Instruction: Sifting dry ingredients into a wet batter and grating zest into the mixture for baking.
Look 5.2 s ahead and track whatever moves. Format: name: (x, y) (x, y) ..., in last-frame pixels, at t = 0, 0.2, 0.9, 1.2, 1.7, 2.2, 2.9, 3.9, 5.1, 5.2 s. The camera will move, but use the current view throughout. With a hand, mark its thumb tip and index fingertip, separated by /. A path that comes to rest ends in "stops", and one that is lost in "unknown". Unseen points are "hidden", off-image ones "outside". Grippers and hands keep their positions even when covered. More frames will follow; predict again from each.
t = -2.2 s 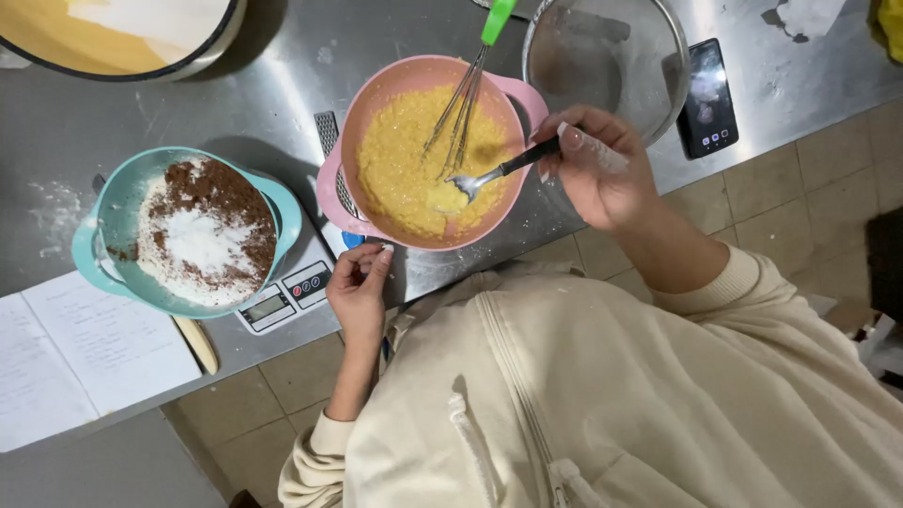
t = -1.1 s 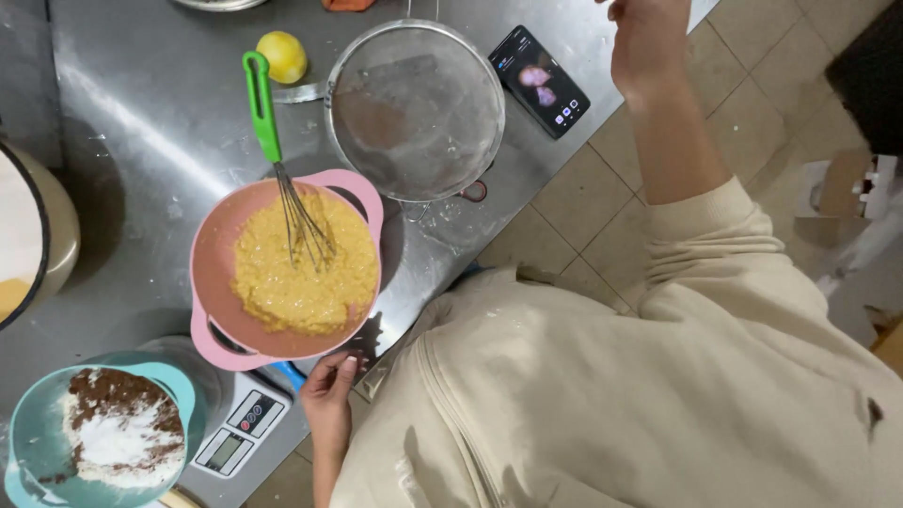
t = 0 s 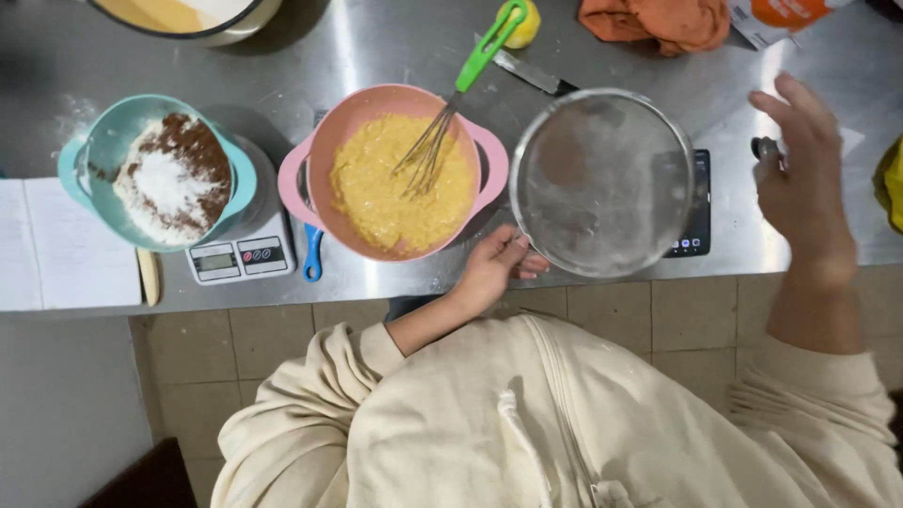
metal mesh sieve: (601, 183) (628, 202) (537, 204) (522, 175) (557, 145) (545, 160) (461, 144) (450, 169) (431, 161) (432, 162)
teal two-handled bowl: (157, 174) (157, 174) (157, 174) (157, 174) (249, 190) (243, 195) (267, 118) (351, 146) (383, 132) (390, 138)
left hand: (521, 235)/(527, 245) (524, 246)/(534, 256) (392, 209)/(406, 228) (273, 205)/(281, 200) (163, 197)/(192, 178) (133, 203)/(174, 172) (119, 143)/(149, 101) (275, 149)/(259, 74) (394, 195)/(393, 118) (409, 206)/(409, 129)
right hand: (770, 148)/(749, 105) (750, 134)/(725, 99) (618, 223)/(627, 225) (591, 240)/(590, 242) (589, 258)/(594, 277) (577, 262)/(562, 276) (501, 251)/(490, 259) (478, 254)/(461, 262) (475, 250)/(458, 257) (474, 249)/(456, 256)

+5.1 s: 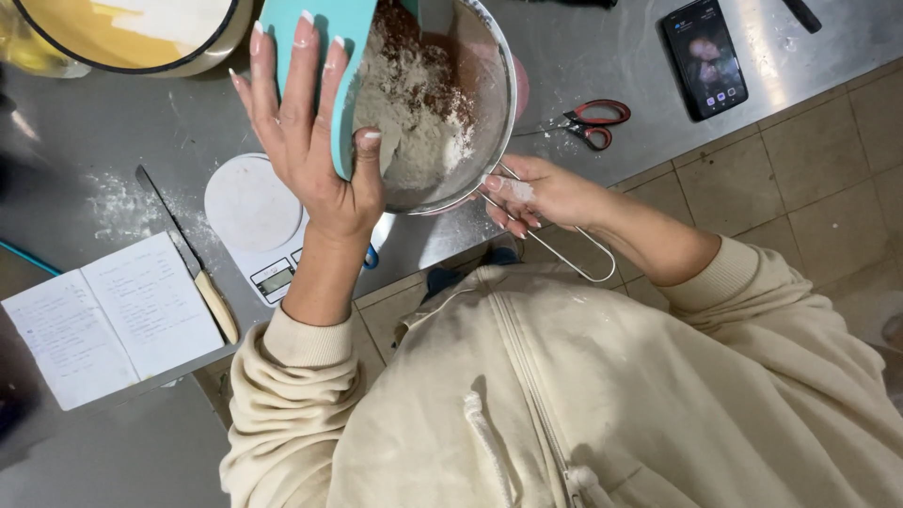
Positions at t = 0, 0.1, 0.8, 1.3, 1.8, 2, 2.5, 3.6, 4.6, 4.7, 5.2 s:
metal mesh sieve: (420, 107) (422, 108) (434, 112) (471, 121) (481, 135) (472, 126) (491, 125) (437, 87) (462, 84) (461, 86) (469, 96)
teal two-handled bowl: (332, 59) (339, 62) (352, 73) (393, 78) (409, 77) (399, 74) (406, 87) (352, 51) (385, 68) (380, 70) (379, 76)
left hand: (370, 129)/(344, 48) (389, 136)/(363, 54) (404, 166)/(388, 88) (421, 157)/(441, 122) (428, 162)/(460, 136) (424, 153)/(454, 131) (416, 181)/(451, 168) (380, 154)/(344, 88) (391, 163)/(303, 114) (380, 166)/(306, 112) (320, 158)/(275, 113)
right hand: (487, 179)/(474, 194) (486, 178)/(473, 194) (483, 182)/(474, 199) (477, 179)/(470, 193) (477, 183)/(469, 201) (483, 179)/(476, 196) (488, 178)/(485, 192) (491, 170)/(480, 183) (479, 164)/(474, 173) stops

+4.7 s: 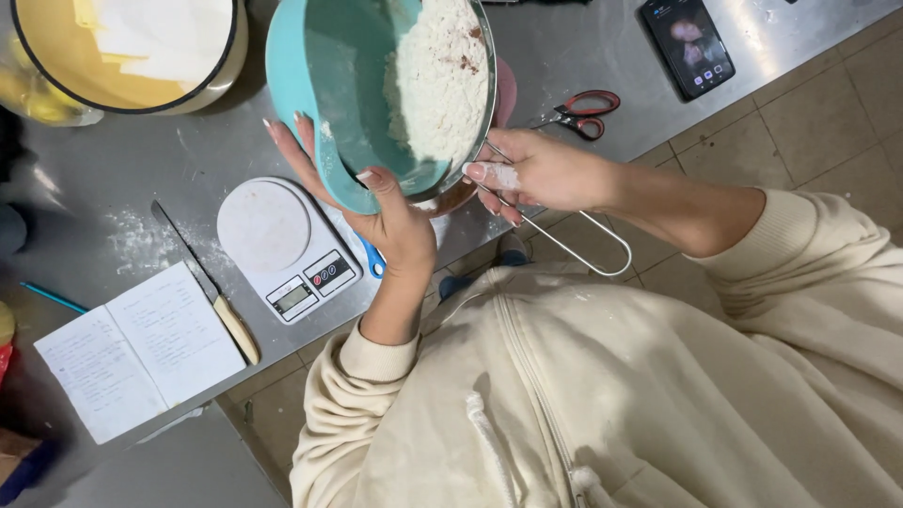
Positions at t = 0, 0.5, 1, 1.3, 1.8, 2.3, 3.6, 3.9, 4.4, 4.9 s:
metal mesh sieve: (446, 93) (455, 102) (471, 103) (471, 98) (473, 97) (471, 98) (445, 112) (411, 108) (431, 98) (433, 98)
teal two-handled bowl: (357, 87) (357, 94) (350, 99) (338, 103) (342, 106) (326, 105) (274, 95) (184, 133) (203, 235) (213, 234)
left hand: (367, 179)/(296, 133) (310, 176)/(268, 137) (276, 180)/(273, 133) (256, 190)/(275, 139) (258, 189)/(283, 139) (228, 187)/(252, 132) (226, 202)/(211, 149) (131, 263)/(147, 186) (162, 318)/(175, 270) (177, 314)/(187, 277)
right hand: (468, 168)/(465, 177) (462, 168)/(465, 178) (469, 167)/(466, 177) (479, 165)/(470, 174) (486, 173)/(476, 180) (483, 176)/(474, 180) (476, 188)/(464, 188) (489, 188)/(474, 183) (516, 174)/(505, 181) (523, 176)/(506, 178)

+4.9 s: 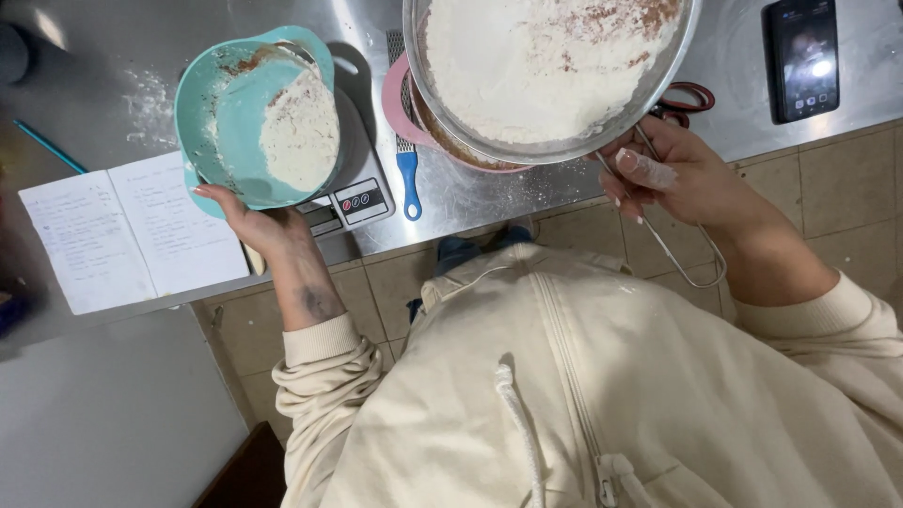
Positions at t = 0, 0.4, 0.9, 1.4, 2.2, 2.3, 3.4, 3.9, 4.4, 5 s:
metal mesh sieve: (550, 40) (534, 52) (510, 72) (514, 66) (537, 57) (517, 68) (521, 71) (533, 57) stops
teal two-handled bowl: (258, 123) (304, 139) stops
left hand: (194, 201)/(208, 165) (234, 208)/(194, 153) (356, 103)/(346, 45) (368, 112)/(354, 49) (381, 110)/(363, 50) (390, 109)/(369, 46) (394, 100)/(375, 45) stops
right hand: (620, 153)/(595, 151) (614, 163)/(591, 172) (579, 181)/(560, 192) (569, 181)/(556, 186) (567, 186)/(559, 188) (557, 197)/(553, 198) (556, 198)/(548, 200) (561, 189)/(551, 186) stops

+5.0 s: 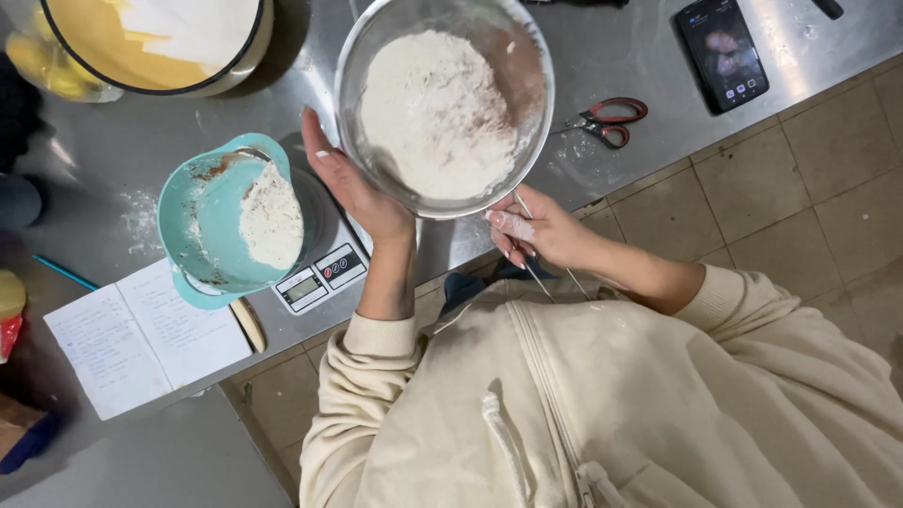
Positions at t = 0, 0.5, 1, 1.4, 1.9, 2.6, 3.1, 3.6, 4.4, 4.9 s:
metal mesh sieve: (444, 104) (443, 103) (445, 105) (442, 105) (454, 91) (443, 105) (441, 106) (462, 93) (451, 96) (449, 100)

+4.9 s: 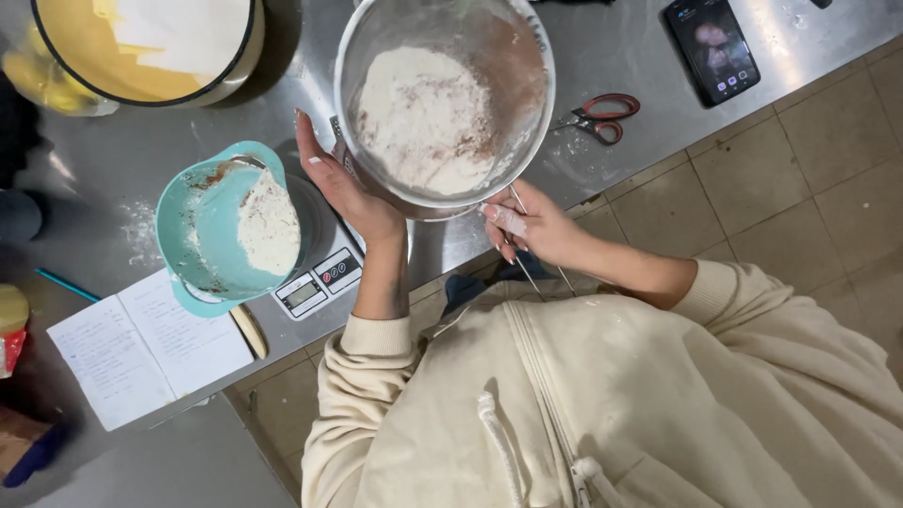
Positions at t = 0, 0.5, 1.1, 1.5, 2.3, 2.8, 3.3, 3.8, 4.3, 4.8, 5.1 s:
metal mesh sieve: (444, 93) (450, 89) (435, 105) (455, 90) (434, 107) (430, 103) (432, 96) (447, 83) (471, 72) (472, 66) (438, 90)

